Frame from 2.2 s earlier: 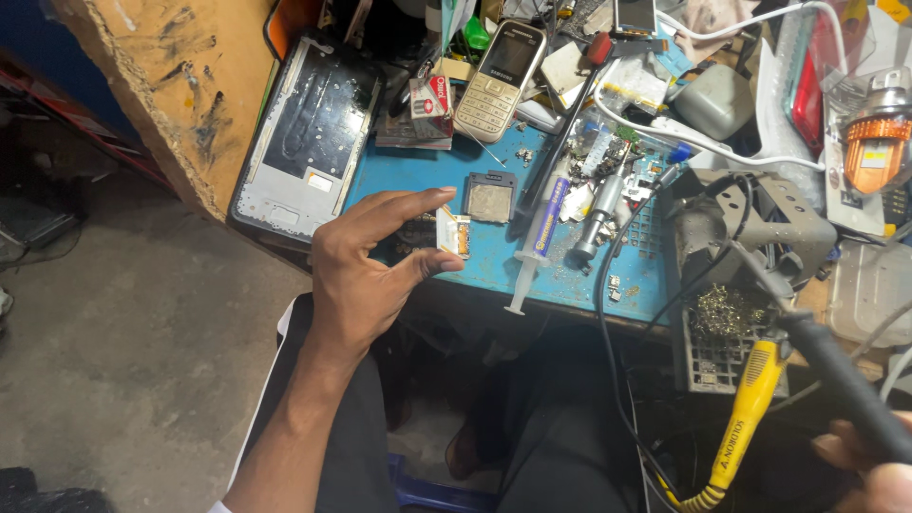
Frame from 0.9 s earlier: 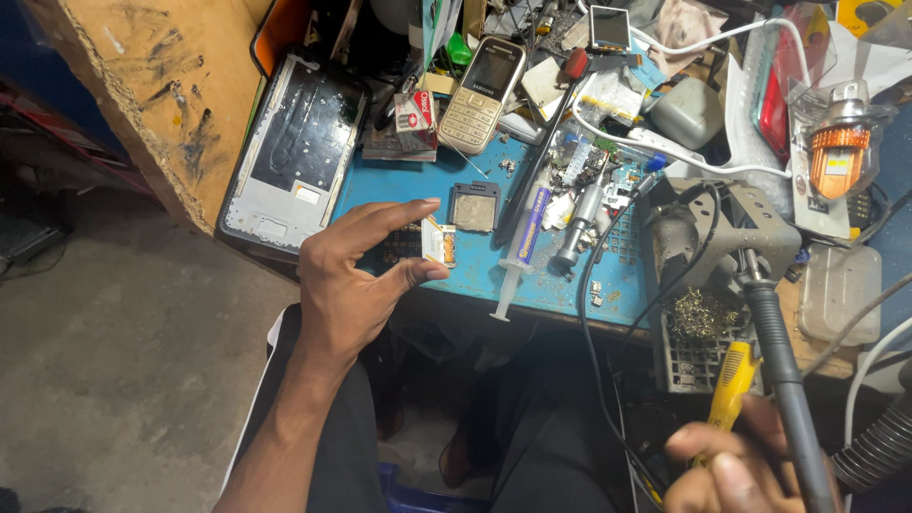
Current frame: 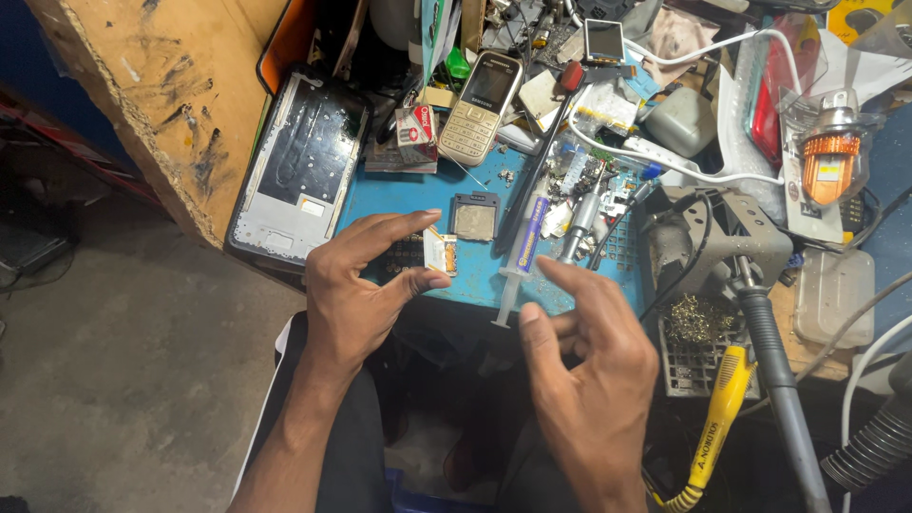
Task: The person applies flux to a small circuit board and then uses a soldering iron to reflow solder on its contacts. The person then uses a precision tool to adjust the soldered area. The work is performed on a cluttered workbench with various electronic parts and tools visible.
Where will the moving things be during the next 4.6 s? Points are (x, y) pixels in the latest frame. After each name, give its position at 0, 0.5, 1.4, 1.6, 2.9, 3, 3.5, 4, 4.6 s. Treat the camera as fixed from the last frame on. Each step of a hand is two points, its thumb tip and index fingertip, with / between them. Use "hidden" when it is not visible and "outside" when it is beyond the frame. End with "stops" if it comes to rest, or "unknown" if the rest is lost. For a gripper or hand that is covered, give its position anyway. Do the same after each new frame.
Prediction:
silver-grey precision rotary pen: (581, 222) (581, 222) (576, 234) (593, 232) (548, 275) (536, 265) (514, 269) stops
right hand: (533, 309)/(548, 264) (556, 298)/(558, 246) (564, 277)/(576, 252) (608, 248)/(630, 230) (567, 264)/(562, 260) (551, 266)/(551, 257) (517, 270)/(516, 257) (513, 274)/(512, 262) (518, 277)/(517, 269)

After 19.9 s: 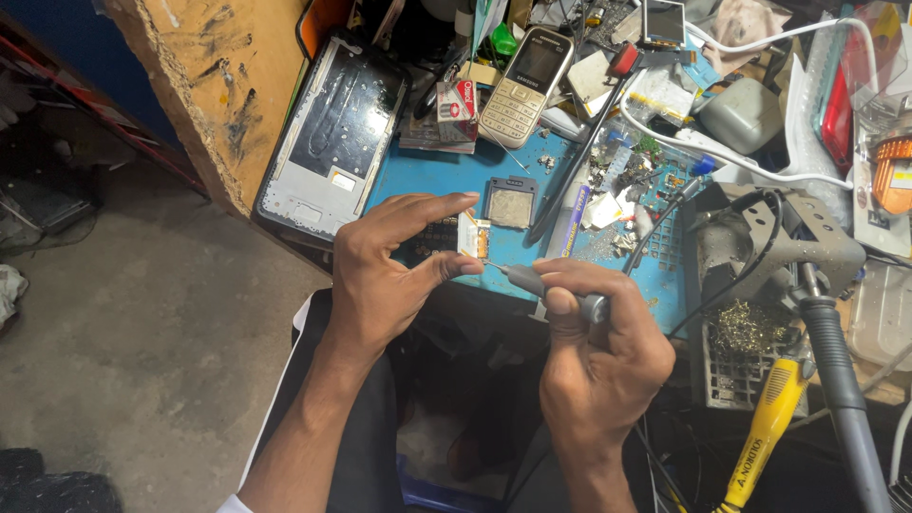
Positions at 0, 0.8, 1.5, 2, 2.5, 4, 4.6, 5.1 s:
right hand: (554, 283)/(557, 279) (552, 282)/(553, 276) (557, 279)/(558, 271) (550, 279)/(550, 272) (555, 280)/(557, 271) (547, 279)/(550, 268) (540, 273)/(539, 263) (544, 272)/(544, 262)

